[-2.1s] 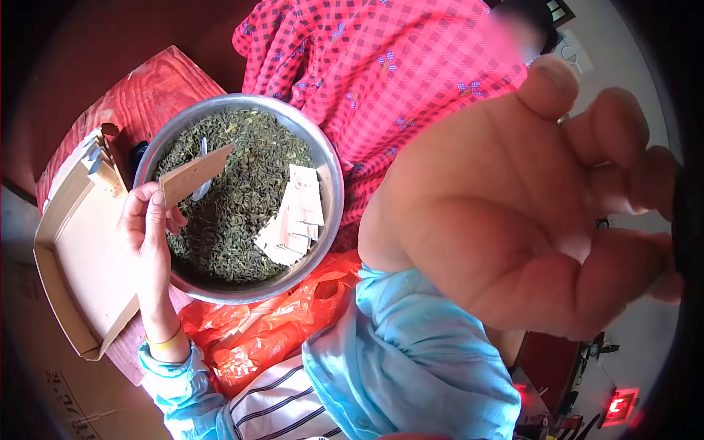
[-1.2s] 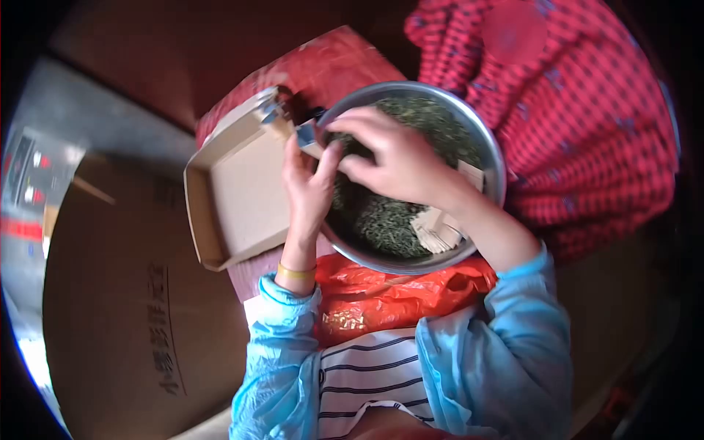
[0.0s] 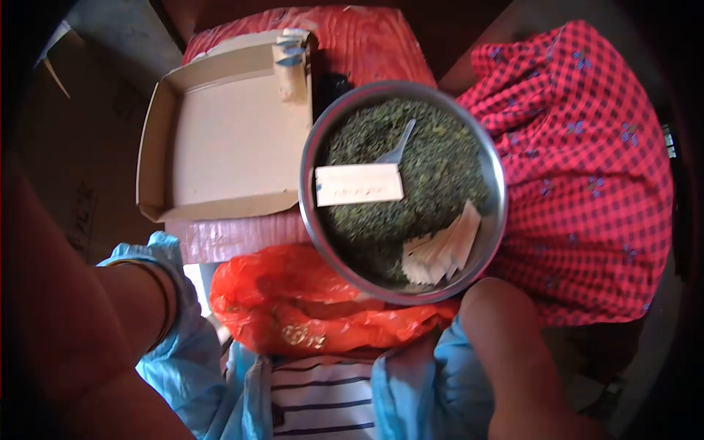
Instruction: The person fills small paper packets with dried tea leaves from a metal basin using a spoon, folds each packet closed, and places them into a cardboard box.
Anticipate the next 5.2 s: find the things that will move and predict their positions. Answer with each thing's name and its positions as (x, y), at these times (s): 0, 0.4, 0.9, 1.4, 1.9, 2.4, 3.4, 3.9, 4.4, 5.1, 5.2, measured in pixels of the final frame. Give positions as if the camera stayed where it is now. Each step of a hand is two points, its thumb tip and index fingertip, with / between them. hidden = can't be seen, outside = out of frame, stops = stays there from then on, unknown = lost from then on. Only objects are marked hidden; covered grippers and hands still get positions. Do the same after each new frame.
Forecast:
kraft paper packet: (359, 184) (359, 184) (385, 161) (374, 148) (368, 157) (387, 166) (371, 161) (375, 167) (372, 163) stops
left hand: (169, 246)/(112, 87) (303, 292)/(232, 69) (390, 177)/(377, 158) (381, 156)/(387, 136) (385, 168)/(389, 157) (406, 191)/(392, 151) (384, 184)/(380, 149) (382, 185)/(379, 149) (381, 185)/(373, 141) (375, 178)/(369, 141) (375, 176)/(368, 140)
right hand: outside (439, 328)/(405, 347) (421, 103)/(408, 99) (412, 142)/(394, 122) (395, 170)/(388, 147) (411, 167)/(400, 156) (387, 170)/(387, 163) (395, 184)/(394, 178) (395, 175)/(387, 172) (410, 140)/(422, 128) (411, 148)/(422, 141)

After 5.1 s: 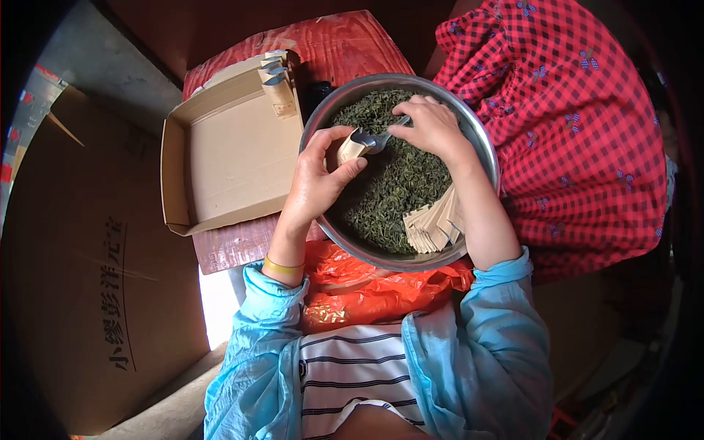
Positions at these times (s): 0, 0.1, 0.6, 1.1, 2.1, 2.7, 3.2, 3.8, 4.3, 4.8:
clear plastic spoon: (384, 136) (383, 137) (388, 120) (393, 114) (364, 133) (402, 140) (407, 110) (399, 109) (400, 117) (360, 136)
right hand: (392, 125)/(401, 112) (395, 131)/(404, 124) (399, 112)/(400, 105) (394, 93)/(398, 92) (368, 128)/(378, 129) (399, 106)/(408, 110) (420, 78)/(415, 94) (415, 90)/(418, 94) (413, 81)/(413, 96) (366, 127)/(373, 126)

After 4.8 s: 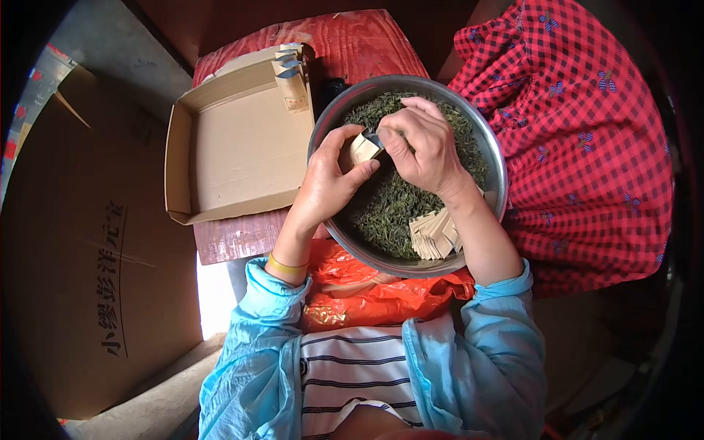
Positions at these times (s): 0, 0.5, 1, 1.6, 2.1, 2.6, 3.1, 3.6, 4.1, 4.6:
kraft paper packet: (364, 148) (364, 146) (365, 145) (363, 149) (356, 156) (353, 156) (352, 152) (349, 154) (327, 140) (370, 128)
clear plastic spoon: (375, 137) (409, 114) (413, 117) (380, 140) (379, 139) (379, 137) (379, 137) (377, 130) (391, 147) (391, 147)
left hand: (376, 165)/(360, 133) (375, 163)/(360, 130) (376, 163)/(360, 129) (375, 167)/(360, 133) (373, 166)/(358, 130) (371, 161)/(363, 131) (373, 160)/(361, 135) (373, 160)/(358, 134) (350, 135)/(345, 115) (369, 141)/(366, 114)
right hand: (382, 129)/(389, 128) (430, 98)/(431, 102) (430, 86)/(424, 99) (389, 124)/(391, 123) (371, 138)/(375, 139) (367, 144)/(369, 144) (385, 124)/(391, 124) (401, 114)/(401, 114) (409, 122)/(396, 90) (371, 152)/(363, 136)

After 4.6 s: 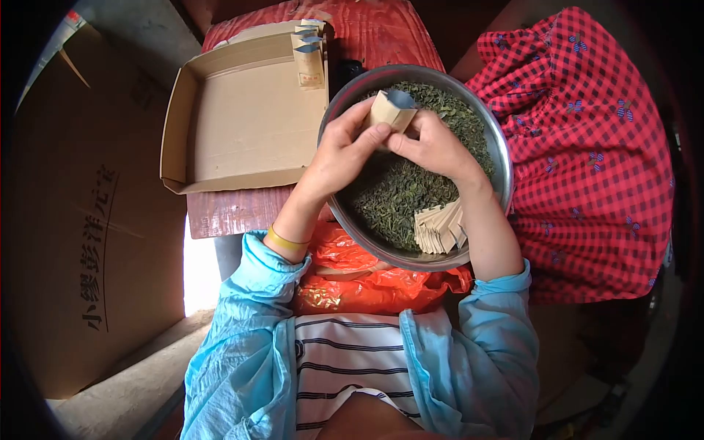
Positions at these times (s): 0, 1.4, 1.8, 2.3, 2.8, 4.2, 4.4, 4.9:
kraft paper packet: (392, 113) (417, 108) (301, 73) (310, 77) stops
stack of flat paper packets: (440, 228) (440, 228) (440, 228) (440, 228) (440, 228) (455, 232) (460, 222) (437, 177)
left hand: (388, 127)/(387, 99) (381, 126)/(379, 104) (287, 70)/(286, 64) (305, 75)/(302, 75) (379, 109)/(383, 104) (447, 231)/(446, 209) (445, 226)/(443, 211) (415, 169)/(423, 144)
right hand: (387, 138)/(380, 121) (401, 127)/(404, 113) (386, 127)/(382, 100) (392, 124)/(387, 114) (423, 116)/(423, 105) (432, 113)/(431, 102) (441, 117)/(437, 104) (428, 181)/(430, 160)

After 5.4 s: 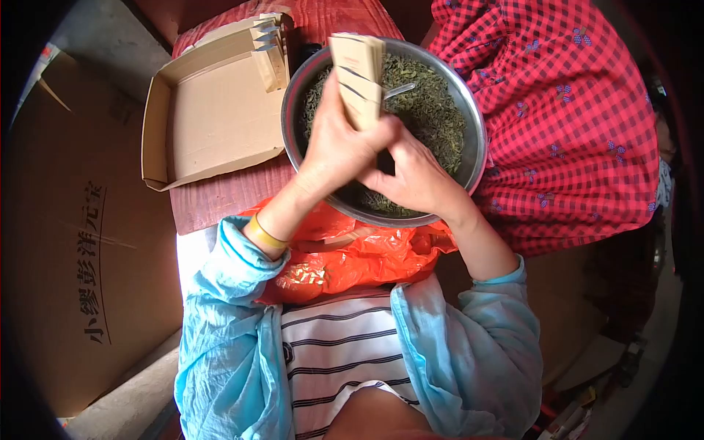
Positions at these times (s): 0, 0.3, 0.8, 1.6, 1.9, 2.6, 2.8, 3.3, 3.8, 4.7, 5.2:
clear plastic spoon: (395, 92) (395, 92) hidden hidden hidden (368, 79) (365, 72) (365, 72) (366, 75) (366, 80) (361, 81)
stack of flat paper packets: (359, 88) (300, 81) (300, 85) (404, 177) (408, 177) (402, 156) stops
kraft paper packet: hidden hidden hidden hidden hidden (415, 119) (394, 104) (378, 113) (364, 105) (343, 96) (334, 94)
kraft paper packet: hidden hidden hidden hidden hidden (388, 136) (363, 131) (369, 173) stops
left hand: (387, 120)/(361, 81) (333, 106)/(304, 76) (332, 110)/(306, 75) (405, 205)/(407, 148) (396, 190)/(410, 156) (377, 117)/(379, 120) (355, 103)/(362, 107) (382, 134)/(363, 72) (368, 125)/(357, 65) (353, 110)/(340, 78) (349, 105)/(332, 80)
right hand: (363, 171)/(365, 119) (363, 203)/(344, 191) (380, 126)/(362, 106) (396, 88)/(392, 68) (375, 94)/(370, 62) (384, 81)/(381, 69) (382, 70)/(383, 83) (367, 79)/(369, 92) (373, 82)/(372, 92) (386, 87)/(388, 79) (381, 89)/(382, 79)

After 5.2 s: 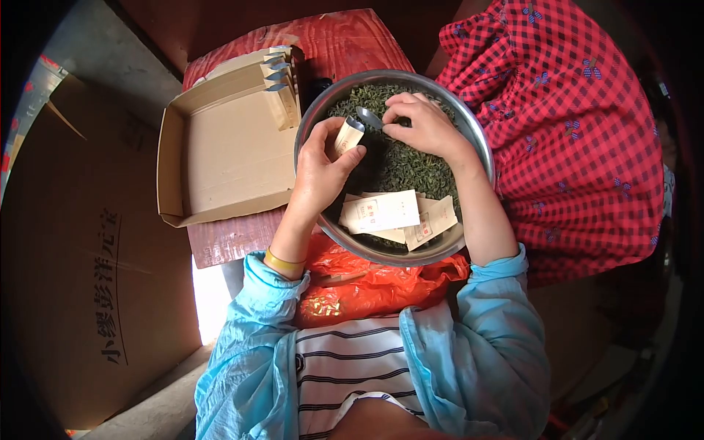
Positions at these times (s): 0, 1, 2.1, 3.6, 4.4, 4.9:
clear plastic spoon: (373, 120) (401, 104) (386, 124) (388, 106) (388, 112) (356, 127)
right hand: (393, 129)/(393, 118) (401, 88)/(404, 89) (387, 100)/(395, 106) (404, 80)/(398, 96) (401, 82)/(397, 95) (364, 123)/(369, 123)

